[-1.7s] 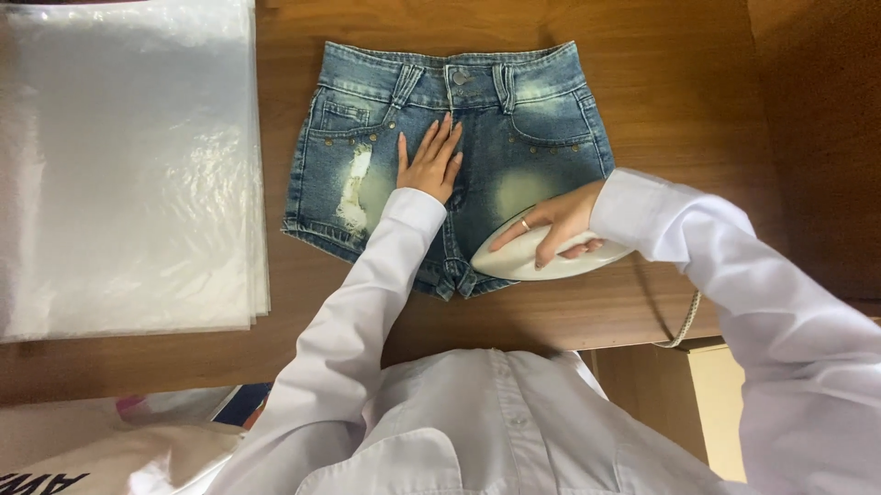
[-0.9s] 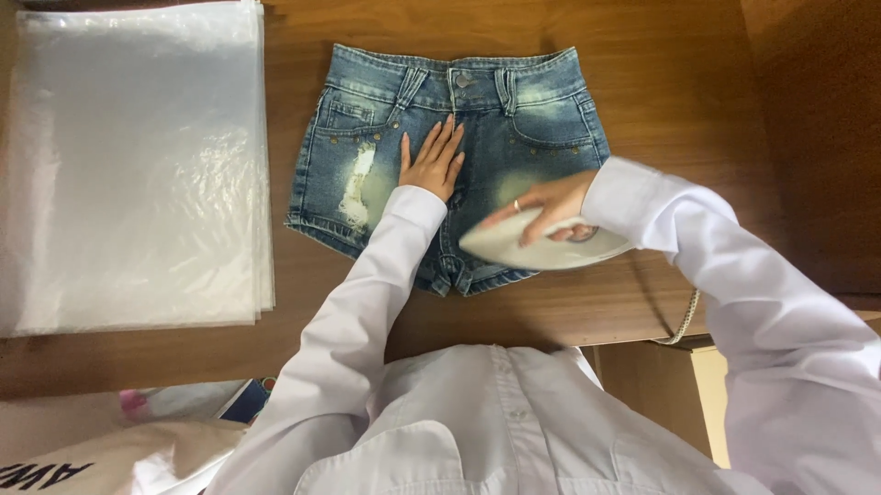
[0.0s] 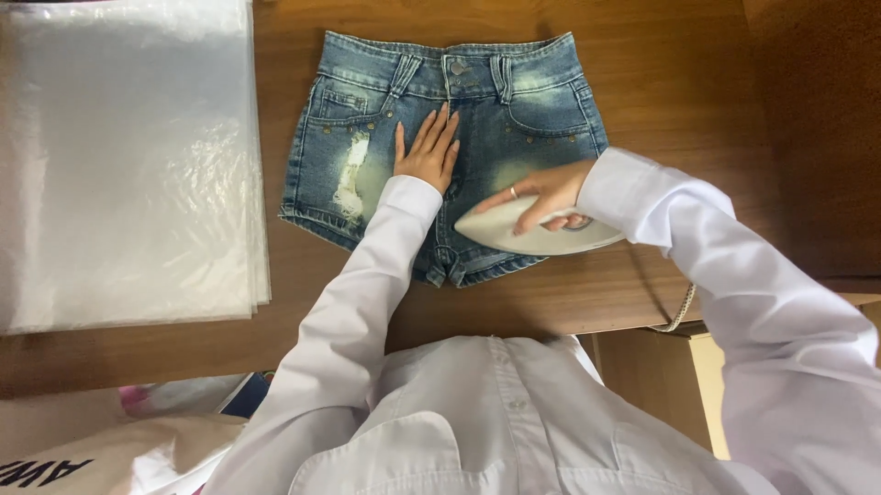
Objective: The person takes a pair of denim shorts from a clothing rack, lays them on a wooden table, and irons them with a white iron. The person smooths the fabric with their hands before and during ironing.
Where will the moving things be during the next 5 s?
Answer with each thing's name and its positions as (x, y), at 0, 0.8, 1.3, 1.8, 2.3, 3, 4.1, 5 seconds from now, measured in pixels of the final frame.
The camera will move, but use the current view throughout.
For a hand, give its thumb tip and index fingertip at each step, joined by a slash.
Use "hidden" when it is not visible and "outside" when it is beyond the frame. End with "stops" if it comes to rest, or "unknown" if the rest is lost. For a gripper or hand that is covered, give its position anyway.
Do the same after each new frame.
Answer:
white iron: (540, 226) (546, 218) (571, 220) (656, 231) (555, 227) (592, 213) (577, 217) (522, 241)
left hand: (458, 144)/(457, 115) (454, 145)/(450, 122) (476, 153)/(475, 126) (479, 165)/(475, 136) (490, 177)/(489, 142) (491, 182)/(489, 146) (494, 180)/(490, 143) (466, 128)/(470, 109)
right hand: (513, 240)/(507, 231) (520, 162)/(511, 143) (552, 177)/(538, 144) (649, 166)/(652, 135) (588, 161)/(609, 148) (629, 147)/(648, 128) (582, 161)/(592, 133) (498, 205)/(487, 168)

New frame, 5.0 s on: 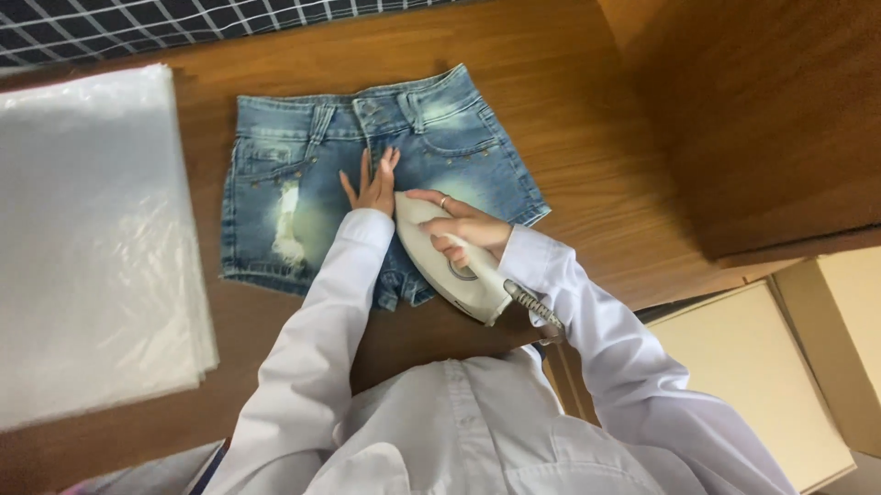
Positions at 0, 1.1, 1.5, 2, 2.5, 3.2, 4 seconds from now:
white iron: (452, 258) (464, 250) (473, 249) (491, 284) (490, 273) (525, 266) (532, 249)
left hand: (391, 164)/(393, 146) (368, 165)/(374, 150) (383, 171)/(387, 152) (388, 174)/(393, 158) (392, 174)/(397, 160) (415, 205)/(399, 159) (477, 198)/(455, 173)
right hand: (423, 228)/(409, 197) (435, 212)/(423, 182) (441, 222)/(426, 196) (465, 283)/(430, 258) (458, 262)/(431, 235) (498, 234)/(487, 202) (522, 201)/(533, 178)

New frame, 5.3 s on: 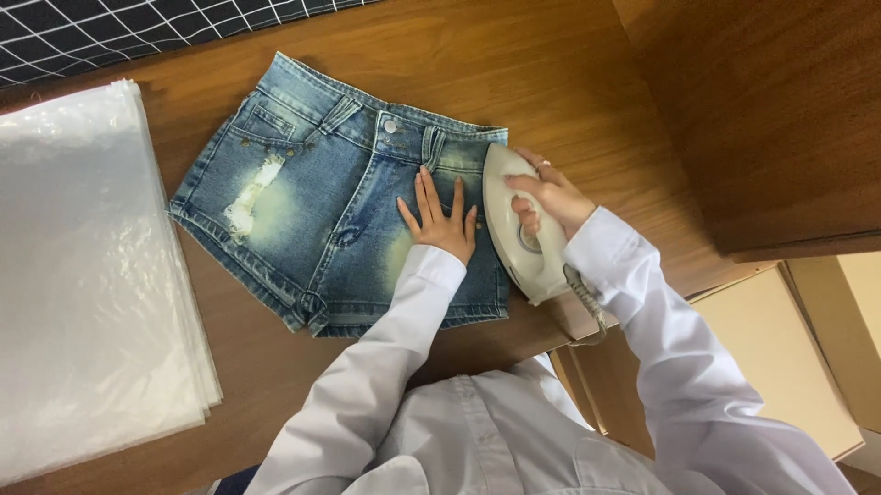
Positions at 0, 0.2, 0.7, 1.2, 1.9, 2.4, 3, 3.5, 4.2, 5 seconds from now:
white iron: (524, 224) (516, 193) (530, 223) (529, 183) (536, 189) (534, 244) (502, 180) (530, 229) (521, 200) (507, 235)
left hand: (475, 207)/(459, 177) (475, 205)/(460, 176) (474, 206)/(459, 177) (477, 207)/(461, 178) (477, 207)/(461, 177) (472, 231)/(459, 204) (453, 206)/(436, 175) (450, 206)/(435, 175) (439, 202)/(432, 180) (423, 203)/(417, 172)
right hand: (503, 181)/(516, 153) (499, 142)/(510, 119) (510, 176)/(522, 149) (519, 123)/(524, 108) (530, 128)/(532, 115) (507, 199)/(505, 170) (479, 125)/(482, 109) (508, 187)/(512, 156) (499, 150)/(505, 122) (480, 200)/(471, 168)

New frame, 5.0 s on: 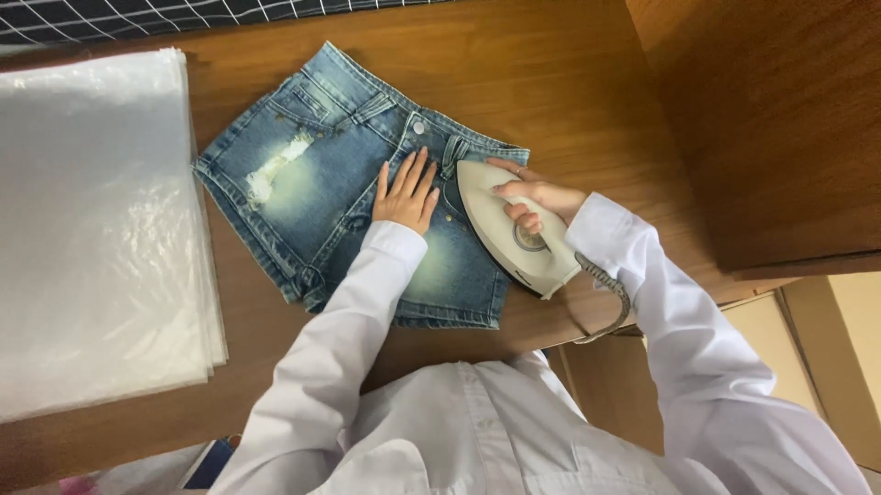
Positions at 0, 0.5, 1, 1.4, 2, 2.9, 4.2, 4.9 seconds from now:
white iron: (516, 227) (577, 260) (523, 240) (558, 250) (555, 235) (600, 252) (502, 170) (509, 180)
blue denim shorts: (369, 201) (369, 201) (375, 202) (377, 200) (377, 200) (382, 203) (448, 209) (448, 209)
left hand: (438, 192)/(435, 164) (440, 204)/(441, 177) (437, 204)/(445, 178) (437, 203)/(445, 176) (455, 198)/(455, 170) (420, 199)/(425, 162) (452, 154)/(439, 126) (451, 153)/(446, 126)
right hand: (495, 189)/(488, 161) (550, 255)/(522, 222) (487, 207)/(474, 191) (525, 216)/(513, 197) (519, 194)/(511, 179) (584, 196)/(577, 178) (489, 108)/(494, 103) (495, 118)/(493, 114)

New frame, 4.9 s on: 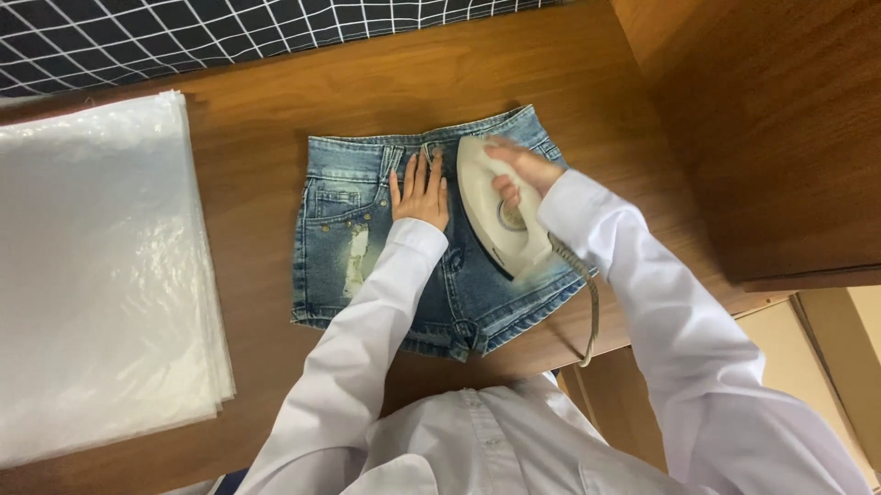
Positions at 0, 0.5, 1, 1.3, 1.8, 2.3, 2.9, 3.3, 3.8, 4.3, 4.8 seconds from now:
white iron: (502, 208) (522, 249) (540, 282) (603, 291) (601, 290) (632, 269) (575, 284) (487, 289) (360, 270) (400, 191) (403, 211)
left hand: (445, 181)/(439, 155) (445, 182)/(438, 155) (463, 197)/(457, 171) (463, 197)/(456, 170) (494, 226)/(483, 196) (493, 223)/(483, 193) (523, 216)/(516, 214) (514, 272)/(498, 260) (381, 272)/(376, 257) (423, 181)/(414, 178) (423, 200)/(412, 203)
right hand: (484, 150)/(484, 142) (492, 196)/(494, 180) (508, 240)/(502, 218) (576, 243)/(572, 222) (577, 239)/(575, 217) (612, 214)/(605, 200) (595, 216)/(603, 199) (488, 224)/(521, 196) (443, 207)/(445, 184) stops

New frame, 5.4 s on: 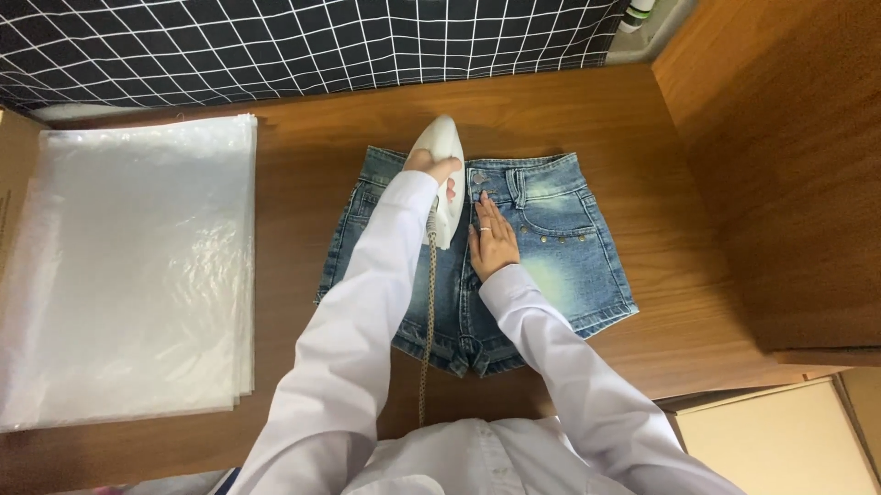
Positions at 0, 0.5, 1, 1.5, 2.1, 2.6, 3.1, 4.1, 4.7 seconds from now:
white iron: (438, 182) (433, 230) (433, 186) (394, 244) (383, 227) (374, 196) (355, 224) (428, 252) (431, 204)
left hand: (461, 168)/(449, 170) (458, 222)/(450, 227) (459, 172)/(446, 172) (413, 225)/(405, 233) (402, 204)/(387, 213) (389, 175)/(379, 181) (368, 205)/(360, 214) (456, 234)/(445, 244) (455, 186)/(447, 200)
right hand: (471, 230)/(477, 204) (471, 232)/(477, 206) (467, 234)/(476, 206) (465, 245)/(475, 215) (465, 245)/(475, 214) (464, 245)/(474, 214) (464, 246)/(474, 215) (474, 231)/(474, 208) (474, 232)/(476, 207)

